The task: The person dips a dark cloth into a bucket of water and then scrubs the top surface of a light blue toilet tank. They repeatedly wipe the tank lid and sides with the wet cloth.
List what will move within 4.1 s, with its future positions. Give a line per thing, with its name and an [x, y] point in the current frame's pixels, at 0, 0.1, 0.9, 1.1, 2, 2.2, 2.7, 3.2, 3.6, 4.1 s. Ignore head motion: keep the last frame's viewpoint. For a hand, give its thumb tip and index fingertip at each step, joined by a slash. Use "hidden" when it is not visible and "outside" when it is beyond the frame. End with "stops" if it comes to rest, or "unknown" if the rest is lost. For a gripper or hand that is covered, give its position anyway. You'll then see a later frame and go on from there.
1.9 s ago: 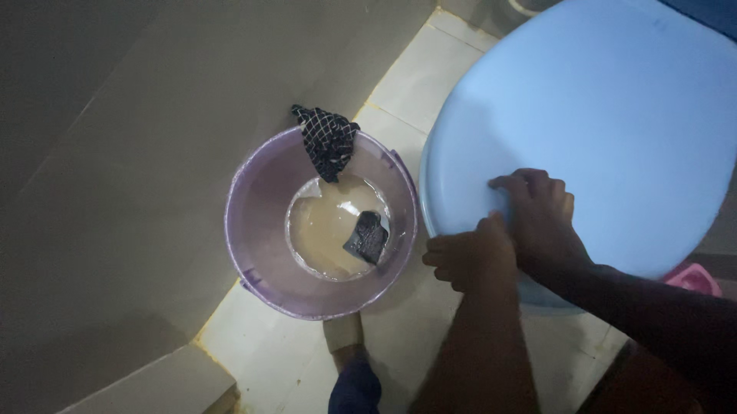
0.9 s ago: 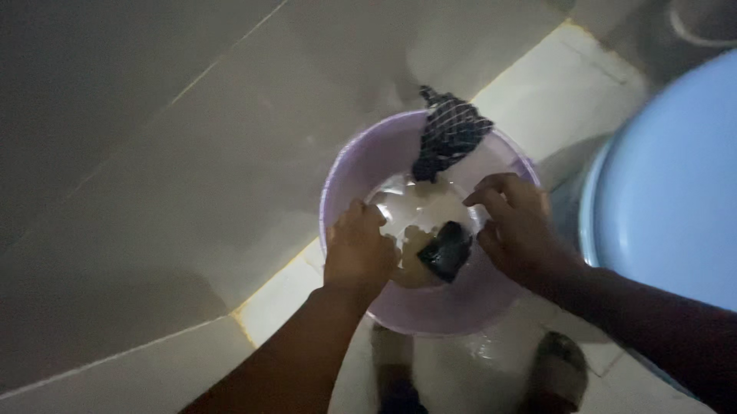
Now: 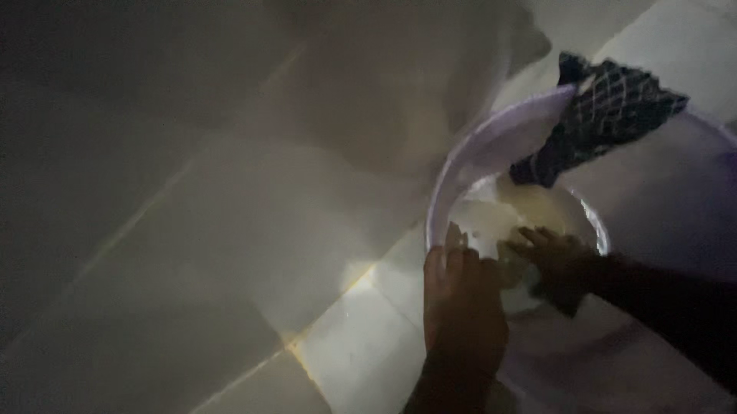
dark scrubbing cloth: [553, 279] [552, 277] [512, 250] [493, 234] [482, 229] [484, 231] [487, 240] [492, 256] [495, 276] outside
left hand: [489, 276]/[490, 267] [486, 280]/[484, 262] [475, 250]/[454, 240] [476, 255]/[456, 241] [462, 195]/[420, 209] [455, 186]/[425, 205] [460, 194]/[433, 205] [461, 213]/[422, 209] [479, 186]/[455, 198] outside
right hand: [536, 298]/[508, 242] [533, 296]/[502, 241] [528, 264]/[525, 236] [504, 235]/[505, 229] [497, 212]/[474, 215] [495, 179]/[478, 204] [478, 198]/[488, 206] [480, 266]/[487, 266] [496, 239]/[491, 250] outside

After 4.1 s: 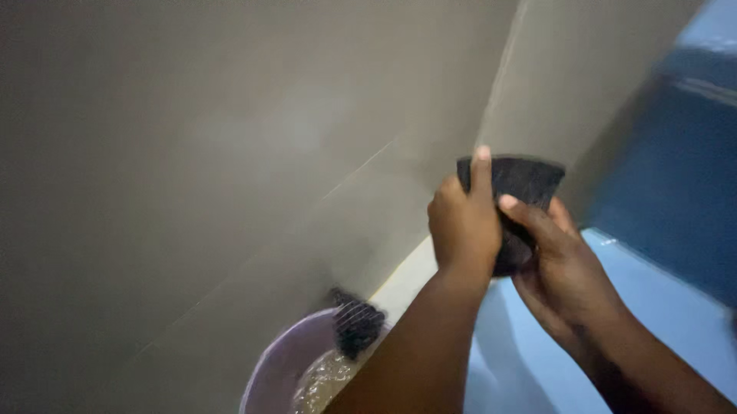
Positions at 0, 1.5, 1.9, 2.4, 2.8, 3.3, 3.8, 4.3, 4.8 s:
dark scrubbing cloth: [515, 207] outside outside outside outside outside outside outside outside
left hand: [484, 149]/[484, 189] outside outside outside outside outside outside outside outside
right hand: [515, 204]/[507, 192] outside outside outside outside outside outside outside outside

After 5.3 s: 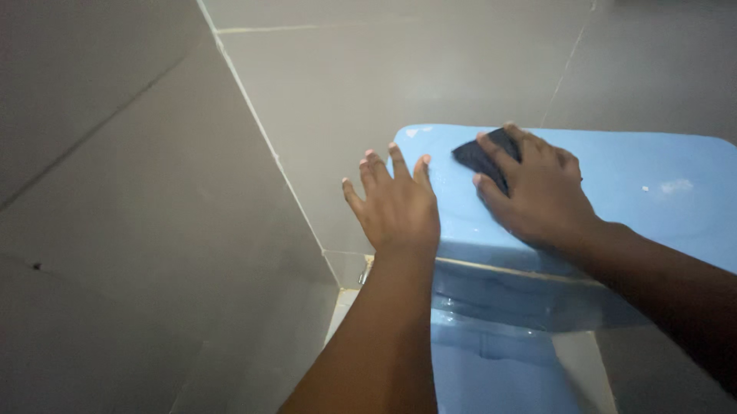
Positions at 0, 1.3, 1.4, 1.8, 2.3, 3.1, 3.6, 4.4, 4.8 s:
dark scrubbing cloth: [491, 158] [597, 188] [624, 174] [627, 178] [663, 153] [619, 193] [616, 216] [582, 209] [587, 172]
left hand: [422, 158]/[387, 145] [561, 193]/[522, 151] [568, 192]/[524, 153] [576, 187]/[525, 153] [543, 180]/[511, 145] [531, 187]/[507, 150] [531, 190]/[509, 155] [536, 193]/[509, 158] [529, 194]/[509, 158]
right hand: [481, 182]/[485, 135] [591, 226]/[576, 182] [622, 207]/[603, 166] [626, 216]/[608, 174] [650, 187]/[653, 143] [622, 238]/[615, 183] [663, 189]/[657, 186] [574, 215]/[562, 182] [559, 188]/[563, 150]

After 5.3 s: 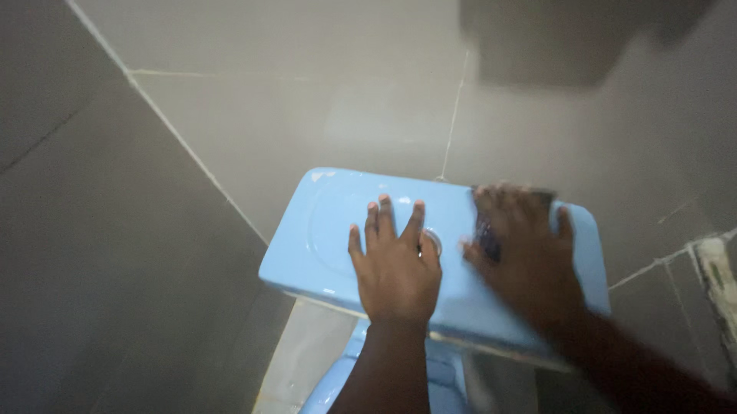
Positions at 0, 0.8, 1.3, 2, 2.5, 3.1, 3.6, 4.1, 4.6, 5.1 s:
dark scrubbing cloth: [507, 219] [544, 212] [547, 226] [467, 237] [453, 246] [462, 263] [435, 252] [439, 244] [468, 257] [550, 210]
left hand: [422, 239]/[413, 204] [426, 236]/[414, 208] [416, 245]/[408, 208] [406, 250]/[401, 213] [403, 250]/[387, 217] [399, 249]/[383, 219] [395, 247]/[380, 221] [399, 255]/[384, 221] [387, 242]/[382, 215] [385, 242]/[378, 212]
right hand: [465, 252]/[484, 194] [534, 237]/[554, 193] [518, 251]/[542, 206] [446, 273]/[445, 221] [444, 285]/[442, 232] [450, 306]/[453, 246] [426, 289]/[426, 237] [433, 292]/[423, 238] [469, 310]/[446, 254] [543, 253]/[547, 196]

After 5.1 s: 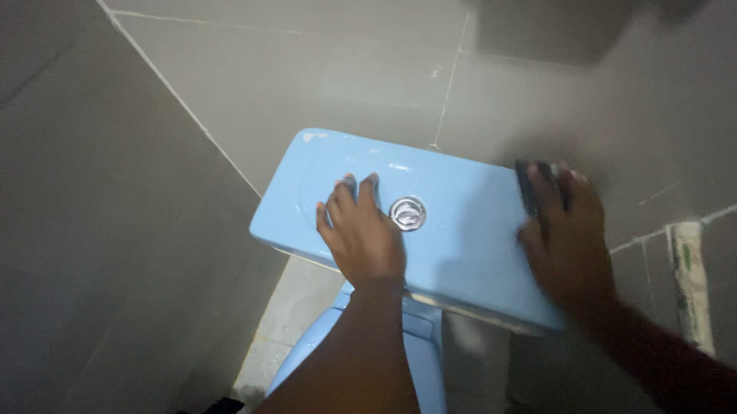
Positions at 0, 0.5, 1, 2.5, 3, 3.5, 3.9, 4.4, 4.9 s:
dark scrubbing cloth: [539, 189] [526, 199] [504, 207] [477, 188] [475, 192] [484, 192] [494, 188] [515, 205] [521, 190]
right hand: [525, 230]/[539, 175] [504, 240]/[504, 186] [483, 246]/[482, 197] [457, 224]/[458, 174] [452, 235]/[455, 177] [462, 230]/[467, 177] [476, 233]/[482, 177] [503, 243]/[503, 188] [503, 221]/[506, 177]

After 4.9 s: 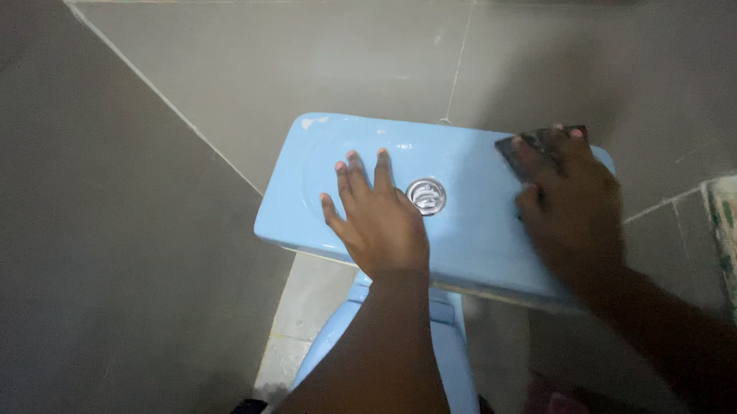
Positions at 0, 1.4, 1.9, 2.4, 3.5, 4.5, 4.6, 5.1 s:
dark scrubbing cloth: [538, 154] [470, 154] [445, 161] [437, 159] [509, 157] [511, 222] [542, 189] [533, 202]
left hand: [387, 187]/[374, 149] [381, 182]/[369, 147] [381, 182]/[368, 144] [379, 181]/[356, 147] [372, 180]/[354, 146] [382, 187]/[364, 149] stops
right hand: [520, 190]/[520, 141] [488, 197]/[466, 145] [448, 188]/[440, 157] [444, 190]/[441, 156] [508, 196]/[504, 141] [514, 258]/[520, 203] [533, 223]/[545, 171] [524, 233]/[539, 184]

